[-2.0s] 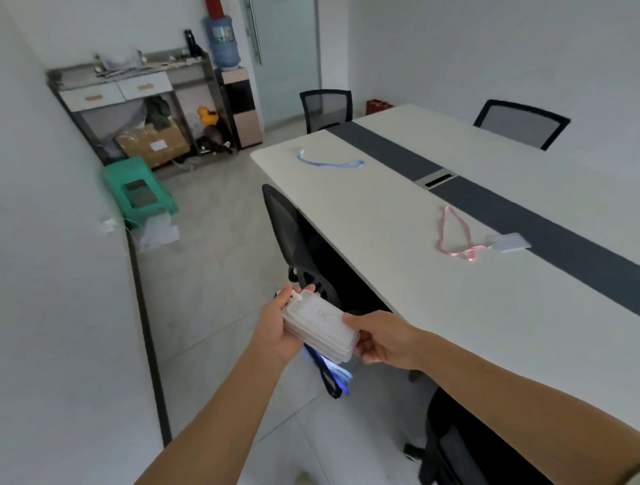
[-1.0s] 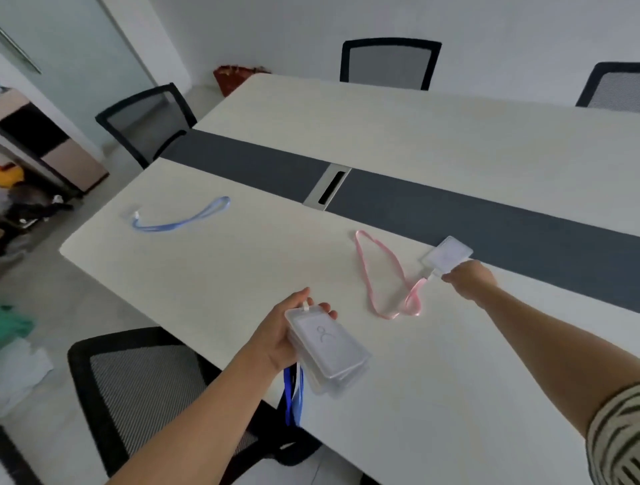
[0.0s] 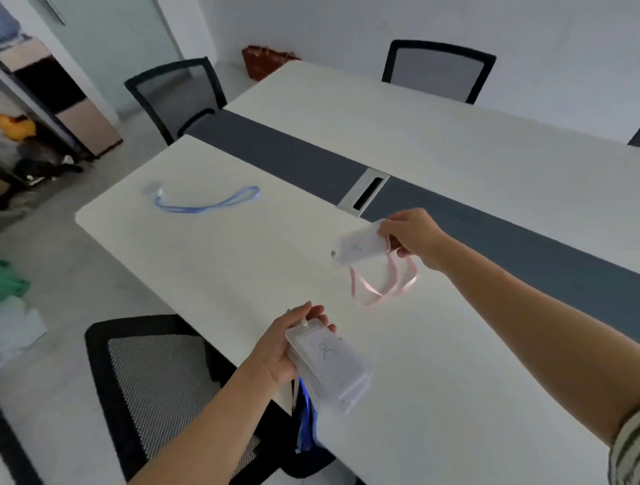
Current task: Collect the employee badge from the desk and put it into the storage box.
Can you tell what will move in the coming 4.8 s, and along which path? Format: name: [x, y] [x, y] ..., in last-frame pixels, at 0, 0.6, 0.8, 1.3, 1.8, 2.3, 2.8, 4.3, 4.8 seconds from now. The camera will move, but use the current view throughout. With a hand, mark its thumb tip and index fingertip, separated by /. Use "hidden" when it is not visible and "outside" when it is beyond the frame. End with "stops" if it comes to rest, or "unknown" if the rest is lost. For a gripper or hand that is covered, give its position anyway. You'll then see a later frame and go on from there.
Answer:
stack of badges with lanyards: [329, 364] outside outside outside outside outside [7, 189] outside outside
badge with pink lanyard: [361, 244] outside outside hidden hidden hidden hidden hidden hidden
badge with light blue lanyard: [154, 189] [154, 189] [154, 189] [154, 189] [154, 189] [154, 189] [153, 185] outside hidden
left hand: [320, 306]/[325, 315] outside outside outside outside outside [3, 164]/[4, 169] outside outside
right hand: [385, 233]/[380, 237] outside/[9, 377] outside outside outside [87, 214]/[96, 219] [142, 186]/[159, 174] outside outside

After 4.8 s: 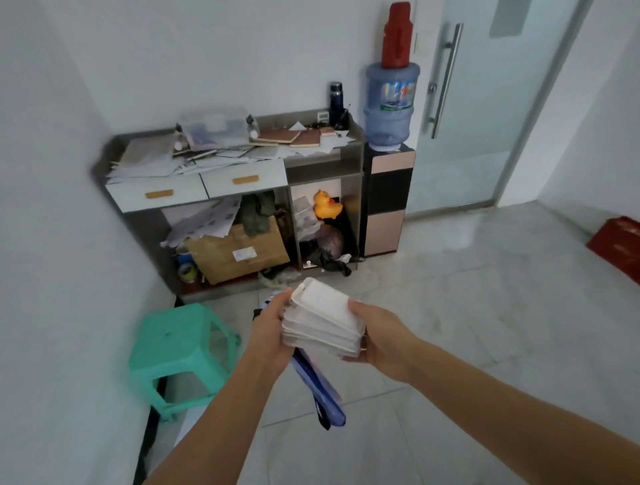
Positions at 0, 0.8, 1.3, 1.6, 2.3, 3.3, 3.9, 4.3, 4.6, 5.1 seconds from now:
stack of badges with lanyards: [323, 319] [243, 170] [231, 112] [223, 65] [221, 69] [224, 118] [229, 123] stops
left hand: [298, 294]/[305, 299] [229, 166]/[228, 172] [219, 115]/[222, 117] [199, 61]/[201, 61] [206, 68]/[202, 66] [209, 116]/[206, 119] [226, 131]/[227, 137] [199, 105]/[201, 109] [154, 118]/[157, 120] [148, 164]/[131, 160]
right hand: [348, 305]/[339, 314] [259, 166]/[257, 176] [236, 115]/[235, 125] [232, 73]/[228, 78] [229, 73]/[229, 76] [231, 125]/[230, 126] [241, 109]/[242, 106] [233, 105]/[234, 100] [201, 98]/[200, 96] [166, 133]/[167, 132]

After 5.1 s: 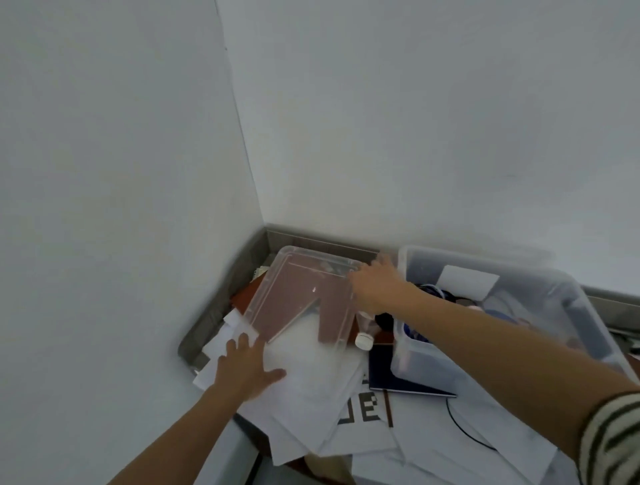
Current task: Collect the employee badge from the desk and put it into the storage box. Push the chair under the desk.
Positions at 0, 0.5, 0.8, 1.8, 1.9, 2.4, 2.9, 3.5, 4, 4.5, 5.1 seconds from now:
clear plastic storage box: [500, 320] [500, 320] [495, 332] [511, 367] [508, 368] [528, 369] [510, 348] [558, 397] hidden hidden hidden
left hand: [287, 368]/[262, 329] [269, 358]/[249, 319] [268, 340]/[251, 320] [412, 358]/[402, 358] [406, 373]/[399, 368] [404, 337]/[378, 332] [443, 348]/[433, 338] outside unknown
right hand: [352, 300]/[355, 287] [354, 310]/[358, 278] [384, 252]/[397, 236] [531, 306]/[549, 267] [571, 339]/[600, 312] [594, 333]/[620, 322] [582, 320]/[569, 295] outside unknown

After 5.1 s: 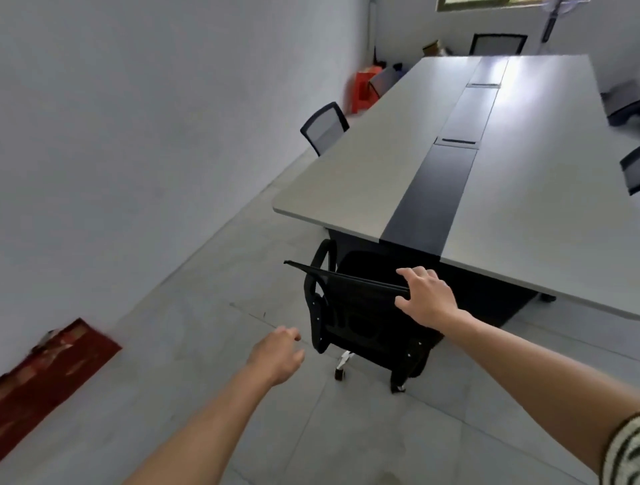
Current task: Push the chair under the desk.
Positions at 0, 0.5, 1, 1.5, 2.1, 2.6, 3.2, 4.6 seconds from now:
black mesh office chair: [370, 313] [367, 297] [363, 318] [354, 315] [282, 70] stops
black mesh office chair: [325, 128] [325, 128] [325, 128] [325, 128] [325, 128] [325, 128] [303, 133] [306, 125]
left hand: [301, 347]/[297, 334] [303, 294]/[309, 267] [308, 335]/[307, 330] [286, 304]/[298, 292] [199, 211]/[205, 209] [218, 157]/[222, 158] [247, 118]/[251, 120] [312, 105]/[314, 108]
right hand: [398, 298]/[400, 269] [395, 309]/[389, 313] [404, 376]/[395, 374] [379, 316]/[379, 310] [257, 212]/[259, 213] [269, 162]/[268, 164] [287, 117]/[294, 119] [282, 127]/[293, 126]

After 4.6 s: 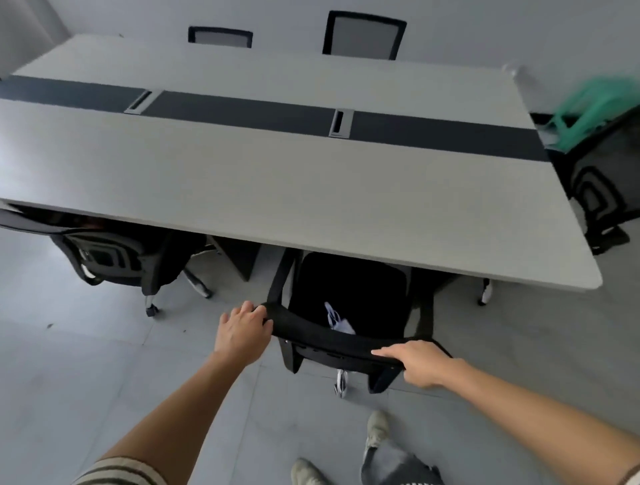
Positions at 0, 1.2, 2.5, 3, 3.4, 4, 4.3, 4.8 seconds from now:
black mesh office chair: [348, 320] [333, 348] [341, 343] [353, 346] [355, 318] [348, 292] [348, 293] [343, 294]
badge with light blue lanyard: [341, 324] [343, 352] [300, 356] [298, 376] [303, 330] [296, 247] [251, 242] [12, 265]
left hand: [268, 317]/[264, 319] [290, 337]/[289, 334] [269, 331]/[278, 349] [260, 353]/[264, 362] [264, 312]/[265, 322] [262, 240]/[267, 245] [219, 229]/[220, 230] outside
right hand: [415, 364]/[369, 349] [352, 341]/[359, 344] [318, 366]/[321, 348] [386, 373]/[398, 390] [383, 321]/[397, 348] [365, 253]/[374, 272] [358, 258]/[362, 270] [162, 226]/[168, 230]

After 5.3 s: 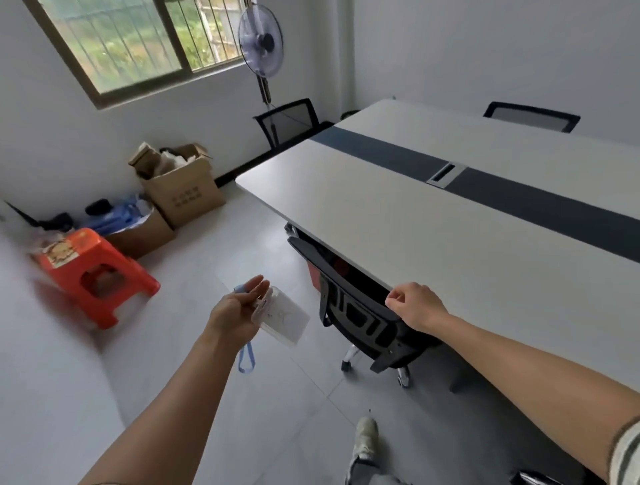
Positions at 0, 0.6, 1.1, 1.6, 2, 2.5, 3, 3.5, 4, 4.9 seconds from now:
black mesh office chair: [360, 310] [351, 310] [360, 344] [336, 374] [353, 362] [368, 335] [366, 329] [369, 320] [369, 320] hidden
badge with light blue lanyard: [280, 315] [266, 284] [241, 301] [196, 341] [222, 332] [278, 272] [289, 256] [226, 224] [148, 182] [183, 125]
left hand: [257, 299]/[265, 281] [260, 254]/[268, 257] [263, 282]/[262, 286] [218, 319]/[215, 325] [244, 305]/[241, 311] [280, 258]/[285, 262] [291, 245]/[297, 246] [225, 213]/[231, 217] [153, 166]/[150, 165] [191, 114]/[190, 115]
right hand: [389, 299]/[388, 306] [353, 299]/[346, 283] [329, 360]/[324, 332] [274, 413]/[278, 381] [309, 388]/[311, 365] [357, 321]/[354, 304] [358, 308]/[363, 292] [281, 220]/[291, 222] [212, 177]/[220, 180] [242, 121]/[251, 124]

